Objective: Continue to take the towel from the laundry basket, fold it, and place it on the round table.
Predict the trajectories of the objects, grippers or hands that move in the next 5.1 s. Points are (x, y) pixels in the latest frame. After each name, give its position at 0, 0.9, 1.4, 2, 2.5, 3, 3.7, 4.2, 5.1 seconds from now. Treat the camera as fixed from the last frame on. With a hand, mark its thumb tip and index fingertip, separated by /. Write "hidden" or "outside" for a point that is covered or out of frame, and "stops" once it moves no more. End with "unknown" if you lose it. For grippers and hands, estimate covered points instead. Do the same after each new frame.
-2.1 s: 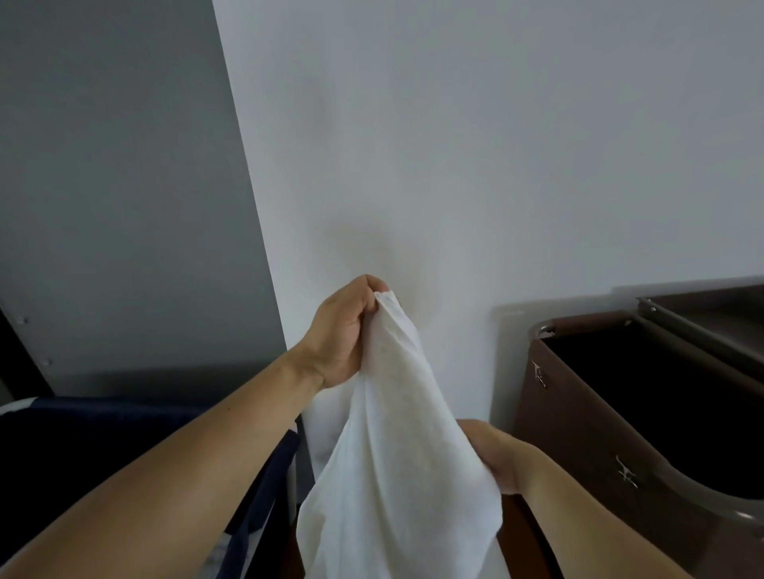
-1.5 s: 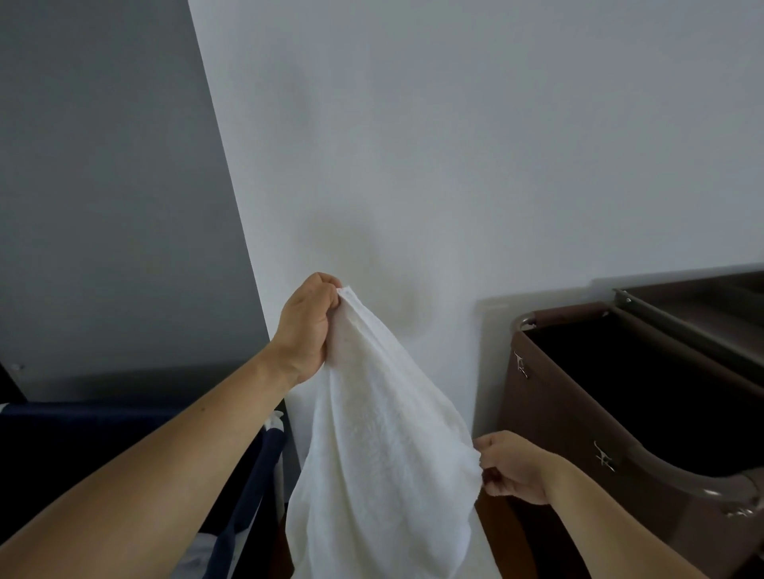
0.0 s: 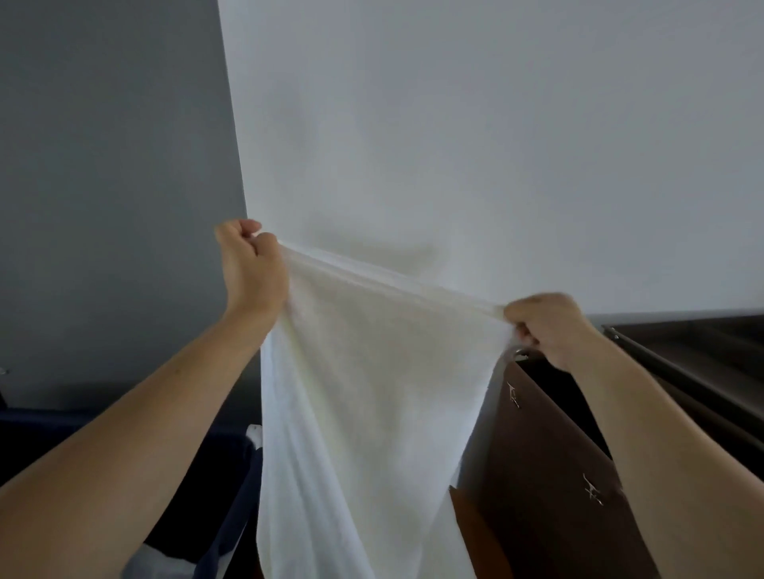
white towel: (370, 418) (369, 277) (368, 321) (366, 427) (351, 452) (341, 459) (359, 446) (375, 436) (373, 261)
left hand: (253, 237)/(255, 224) (188, 16)/(202, 31) (218, 146)/(231, 156) (284, 287)/(297, 279) (268, 305)/(288, 297) (281, 294)/(300, 285) (242, 341)/(246, 356) (297, 351)/(279, 356) (238, 65)/(240, 81)
right hand: (505, 320)/(511, 320) (551, 29)/(551, 25) (518, 144)/(512, 150) (508, 342)/(502, 340) (482, 380)/(467, 378) (462, 435)/(475, 439) (460, 333)/(467, 338) (489, 310)/(490, 311) (508, 67)/(509, 65)

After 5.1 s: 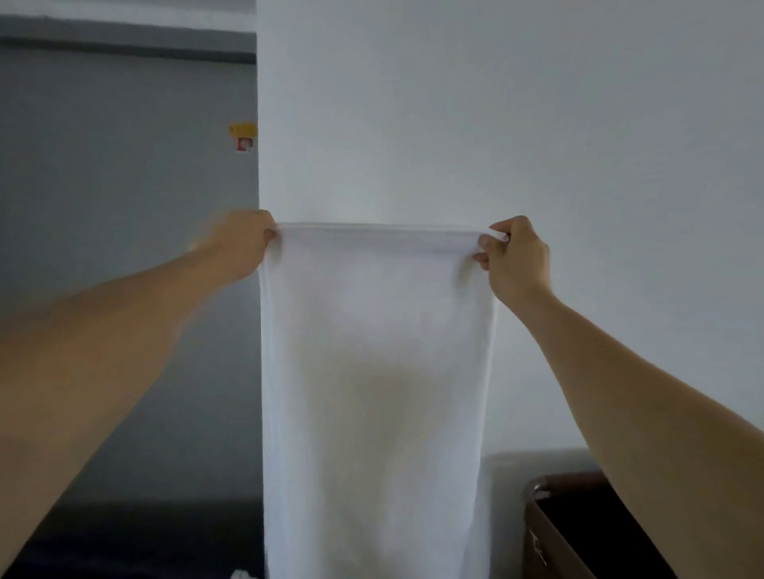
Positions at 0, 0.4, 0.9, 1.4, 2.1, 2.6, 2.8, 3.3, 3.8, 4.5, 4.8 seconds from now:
white towel: (376, 400) (385, 501) outside outside outside outside outside outside outside stops
left hand: (267, 231)/(267, 241) (224, 361)/(212, 372) outside outside outside outside outside outside outside outside outside
right hand: (492, 236)/(493, 235) (555, 390)/(555, 386) outside outside outside outside outside outside outside outside outside

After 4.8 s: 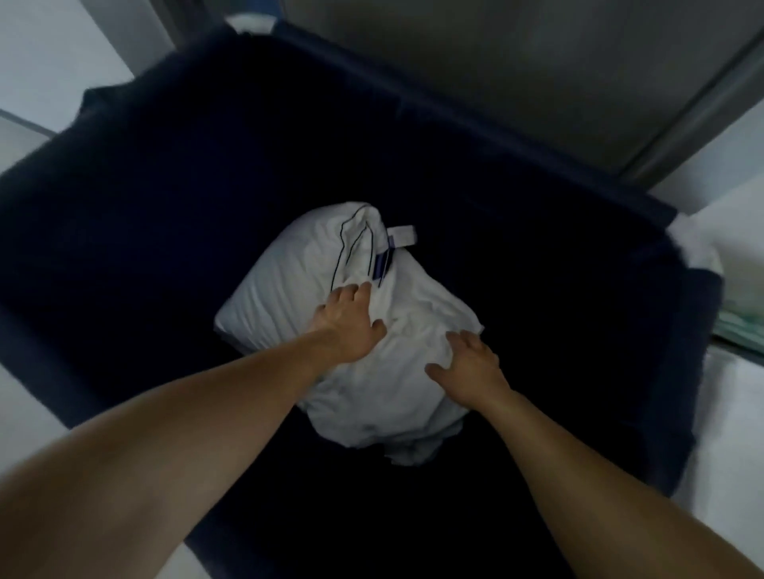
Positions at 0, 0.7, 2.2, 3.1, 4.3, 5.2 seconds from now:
left hand: (384, 318)/(364, 277) (383, 375)/(366, 347) unknown
right hand: (424, 363)/(449, 328) (410, 385)/(426, 397) unknown

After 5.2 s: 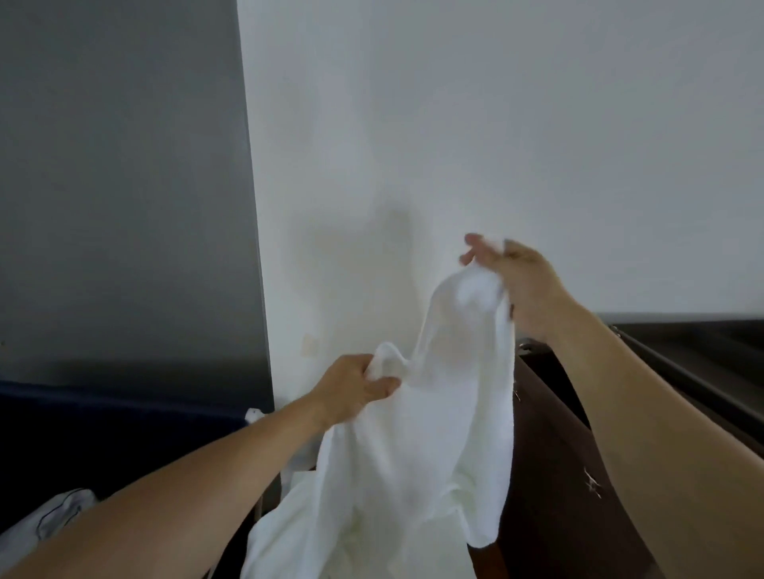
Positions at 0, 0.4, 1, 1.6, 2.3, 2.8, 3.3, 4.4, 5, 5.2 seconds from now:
white towel: (412, 448) (408, 450) (386, 461) (421, 412) (432, 416) (391, 445) (401, 425) (401, 457) (393, 514) (381, 564)
left hand: (401, 379)/(388, 386) (404, 381)/(392, 372) (393, 326)/(387, 330) (292, 389)/(301, 395) (351, 374)/(355, 378) (368, 272)/(387, 277) (393, 270)/(408, 281) (385, 346)/(408, 347) (382, 399)/(396, 410) (370, 436)/(379, 444)
right hand: (463, 236)/(460, 253) (428, 301)/(438, 319) (390, 354)/(389, 361) (462, 234)/(472, 252) (458, 239)/(460, 253) (420, 325)/(416, 342) (414, 292)/(406, 300) (414, 347)/(404, 358) (384, 413)/(381, 426) (364, 451)/(360, 468)

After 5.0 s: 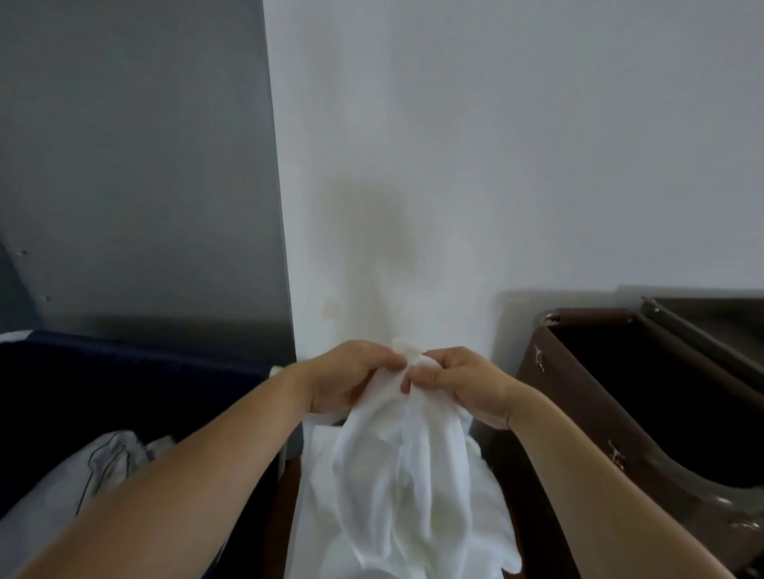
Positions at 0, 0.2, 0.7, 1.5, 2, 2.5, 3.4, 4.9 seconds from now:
white towel: (412, 472) (398, 517) (380, 521) (397, 518) (406, 484) (427, 403) (432, 423) (431, 421)
left hand: (404, 361)/(417, 373) (390, 396)/(398, 405) (308, 336)/(313, 353) (377, 391)/(394, 397) (385, 352)/(380, 373) (383, 330)/(384, 314) (363, 303)/(375, 311) (387, 356)/(376, 374)
right hand: (406, 374)/(402, 387) (384, 410)/(379, 426) (348, 474)/(343, 475) (370, 390)/(387, 378) (390, 339)/(411, 333) (472, 163)/(495, 160) (516, 213)/(529, 218) (482, 205)/(495, 209)

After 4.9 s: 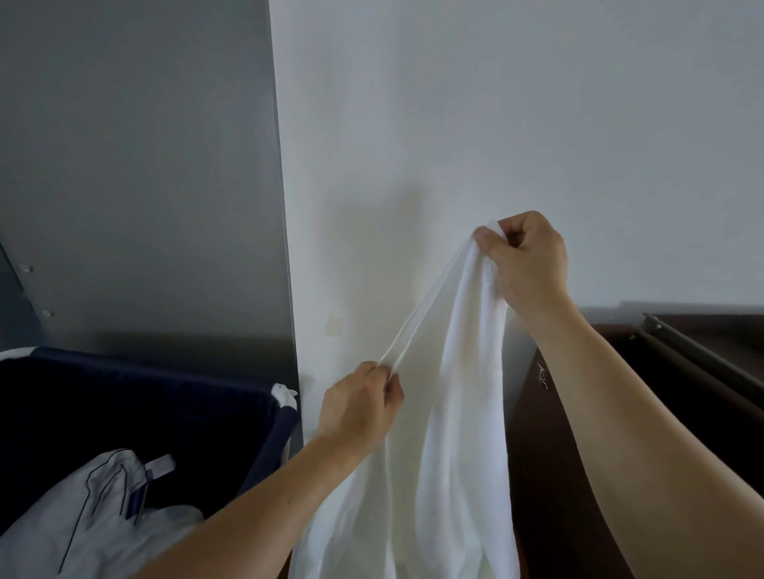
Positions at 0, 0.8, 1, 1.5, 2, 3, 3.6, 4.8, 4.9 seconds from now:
white towel: (436, 442) (435, 445) (434, 441) (431, 437) (429, 456) (453, 454) (466, 444) (459, 444) (459, 436)
left hand: (391, 374)/(380, 393) (373, 397)/(369, 411) (366, 404)/(367, 409) (345, 415)/(337, 436) (351, 411)/(353, 400) (405, 401)/(397, 396) (340, 418)/(348, 409) (294, 406)/(302, 411) (284, 379)/(299, 384)
right hand: (484, 226)/(497, 230) (552, 259)/(559, 265) (547, 255)/(554, 261) (552, 239)/(559, 242) (554, 270)/(557, 294) (503, 281)/(504, 295) (556, 284)/(553, 291) (549, 288)/(548, 298) (550, 285)/(549, 295)

